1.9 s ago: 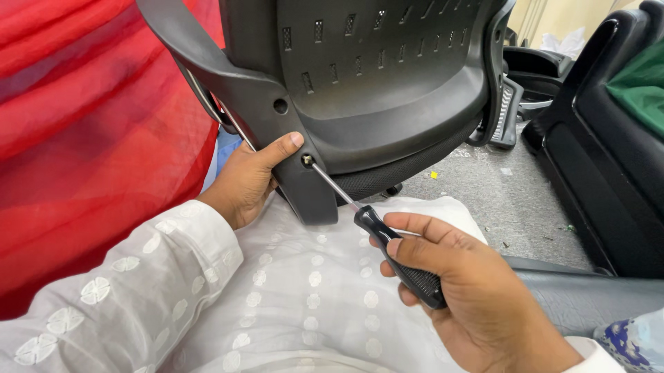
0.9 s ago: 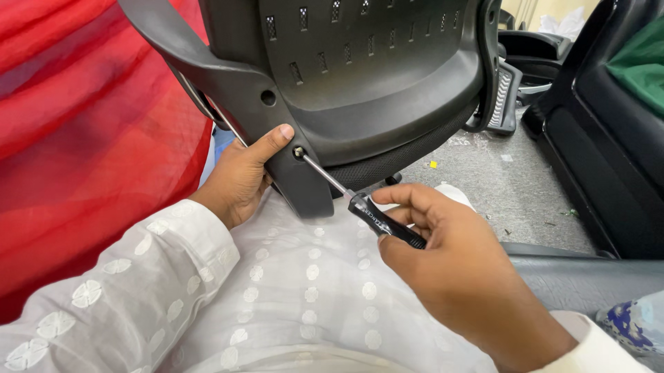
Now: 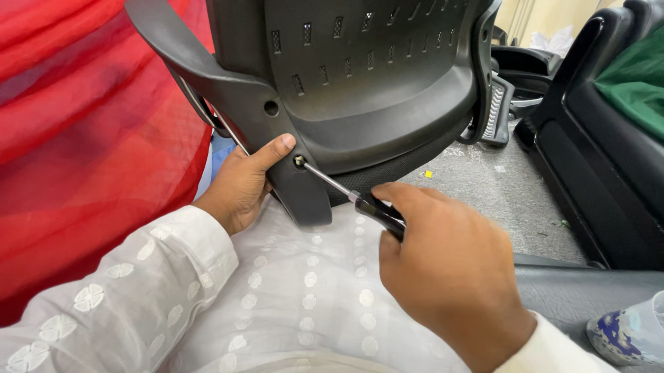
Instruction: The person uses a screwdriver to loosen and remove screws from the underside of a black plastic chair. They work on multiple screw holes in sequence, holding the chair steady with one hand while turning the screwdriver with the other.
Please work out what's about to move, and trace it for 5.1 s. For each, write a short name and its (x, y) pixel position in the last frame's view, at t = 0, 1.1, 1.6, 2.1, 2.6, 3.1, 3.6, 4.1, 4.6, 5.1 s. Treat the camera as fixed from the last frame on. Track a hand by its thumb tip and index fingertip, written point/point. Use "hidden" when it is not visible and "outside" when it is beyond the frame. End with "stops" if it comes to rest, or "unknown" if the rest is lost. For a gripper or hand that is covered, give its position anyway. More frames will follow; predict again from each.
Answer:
black-handled screwdriver: (366, 205) (372, 204) (346, 225) (348, 235) (357, 217) (342, 180) (366, 208) (368, 202) (364, 205) (370, 206)
right hand: (395, 232)/(384, 191) (403, 236)/(394, 191) (354, 254)/(353, 251) (356, 263)/(353, 260) (372, 242)/(358, 228) (406, 217)/(360, 179) (380, 226)/(372, 197) (404, 216)/(384, 204) (401, 251)/(379, 192) (424, 210)/(400, 215)

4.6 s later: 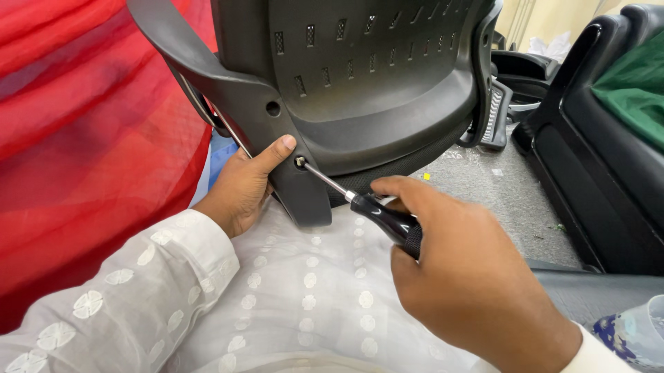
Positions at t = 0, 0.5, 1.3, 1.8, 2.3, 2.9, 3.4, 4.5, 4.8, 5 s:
black-handled screwdriver: (366, 206) (372, 208) (381, 193) (378, 199) (382, 195) (379, 199) (380, 197) (378, 195) (384, 198) (384, 198)
left hand: (288, 140)/(293, 139) (288, 140)/(292, 141) (288, 139)/(294, 138) (288, 139)/(293, 141) (289, 139)/(293, 140) (290, 139)/(294, 139) (289, 139)/(294, 139) (286, 139)/(291, 141) (285, 172)/(251, 145) (298, 178)/(299, 151)
right hand: (403, 253)/(382, 193) (426, 212)/(402, 216) (404, 230)/(420, 185) (403, 235)/(408, 209) (412, 225)/(427, 202) (404, 224)/(425, 204) (408, 222)/(433, 191) (401, 224)/(445, 178) (406, 225)/(436, 194) (403, 230)/(431, 194)

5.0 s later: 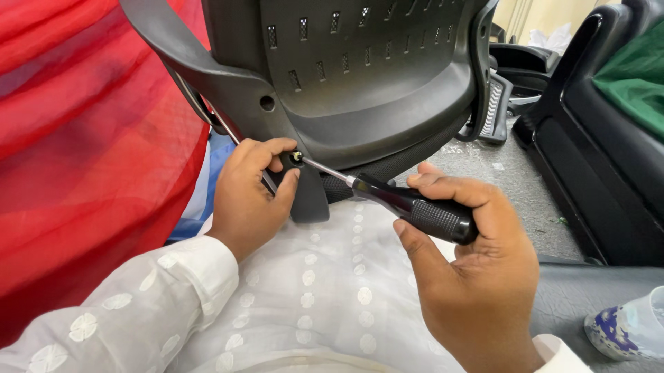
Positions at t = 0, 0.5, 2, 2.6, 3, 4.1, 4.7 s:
black-handled screwdriver: (378, 192) (379, 189) (415, 205) (414, 210) (417, 211) (417, 214) (418, 219)
left hand: (293, 174)/(293, 147) (298, 164)/(294, 154) (305, 160)/(293, 160) (303, 160)/(292, 160) (302, 160)/(297, 159) (302, 163)/(289, 163) (303, 165)/(299, 156)
right hand: (397, 224)/(425, 187) (407, 226)/(427, 197) (455, 229)/(477, 208) (455, 233)/(476, 212) (460, 233)/(480, 213) (461, 235)/(480, 216) (460, 239)/(479, 220)

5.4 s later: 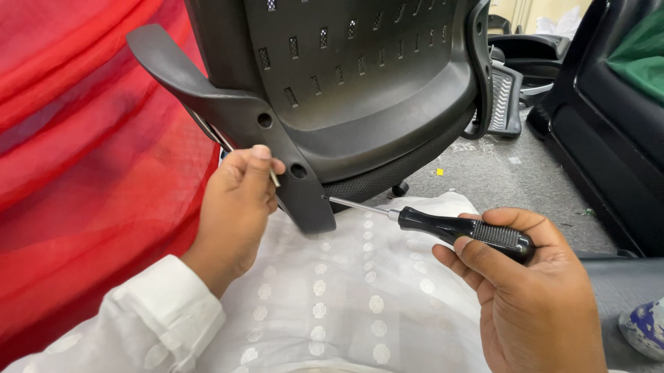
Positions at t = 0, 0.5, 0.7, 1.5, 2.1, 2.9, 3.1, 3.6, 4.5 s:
black-handled screwdriver: (421, 221) (444, 171) (442, 171) (463, 225) (458, 236) (397, 206) (403, 211) (379, 200) (318, 159)
black plastic office chair: (348, 98) (348, 98) (348, 98) (348, 100) (332, 98) (308, 99) stops
metal screw: (274, 178) (230, 203) (245, 205) hidden hidden hidden hidden (372, 258) hidden
metal screw: hidden (231, 222) (238, 227) hidden hidden hidden hidden (395, 270) hidden
left hand: (264, 149)/(276, 167) (220, 171)/(237, 180) (236, 180)/(255, 188) (289, 153)/(275, 168) (233, 145)/(220, 158) (425, 212)/(374, 190) (437, 255)/(381, 186) (319, 208)/(335, 165) (280, 178)/(280, 161)
right hand: (469, 239)/(487, 219) (516, 202)/(477, 213) (492, 211)/(450, 221) (418, 260)/(416, 233) (415, 269)/(416, 249) (401, 186)/(358, 196) (421, 191)/(369, 193) (421, 191)/(369, 215) (430, 89)/(417, 127)

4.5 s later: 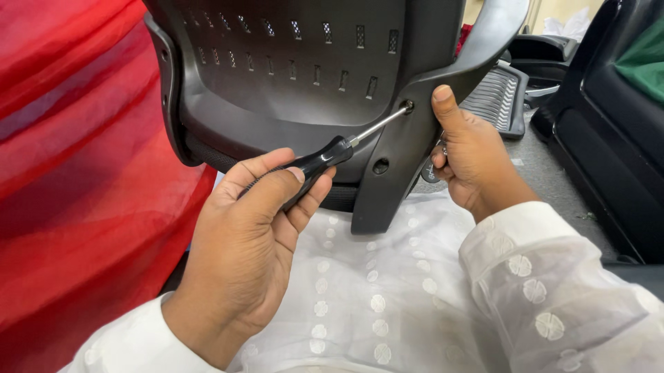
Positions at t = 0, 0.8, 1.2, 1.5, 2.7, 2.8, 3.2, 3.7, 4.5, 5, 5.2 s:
black-handled screwdriver: (329, 155) (339, 165) (349, 163) (351, 161) (355, 158) (361, 162) (342, 147) (345, 151) (349, 153) (357, 152) (348, 153)
left hand: (290, 175)/(289, 157) (320, 196)/(319, 167) (334, 216)/(338, 172) (339, 206)/(339, 170) (340, 218)/(330, 172) (333, 226)/(327, 191) (327, 140)/(326, 154) (336, 183)/(329, 164) (325, 189)/(327, 159) (334, 206)/(331, 179) (338, 177)/(331, 154)

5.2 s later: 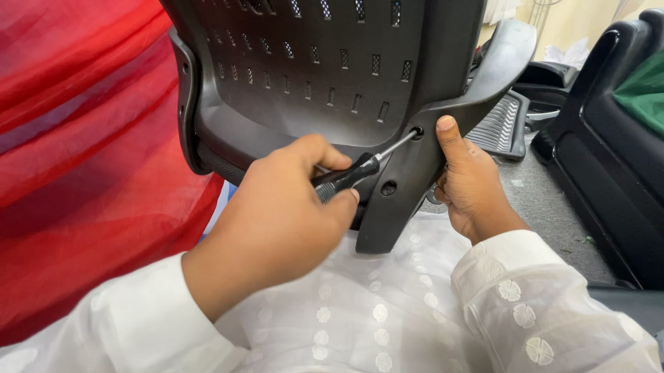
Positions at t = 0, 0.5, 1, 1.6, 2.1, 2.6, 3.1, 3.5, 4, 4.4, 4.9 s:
left hand: (351, 190)/(344, 168) (333, 197)/(328, 182) (356, 211)/(347, 186) (342, 203)/(335, 174) (332, 156)/(348, 177) (342, 199)/(331, 189) (359, 209)/(349, 203) (348, 176)/(341, 173) (340, 201)/(323, 172) (336, 162)/(324, 178) (352, 174)/(341, 158)

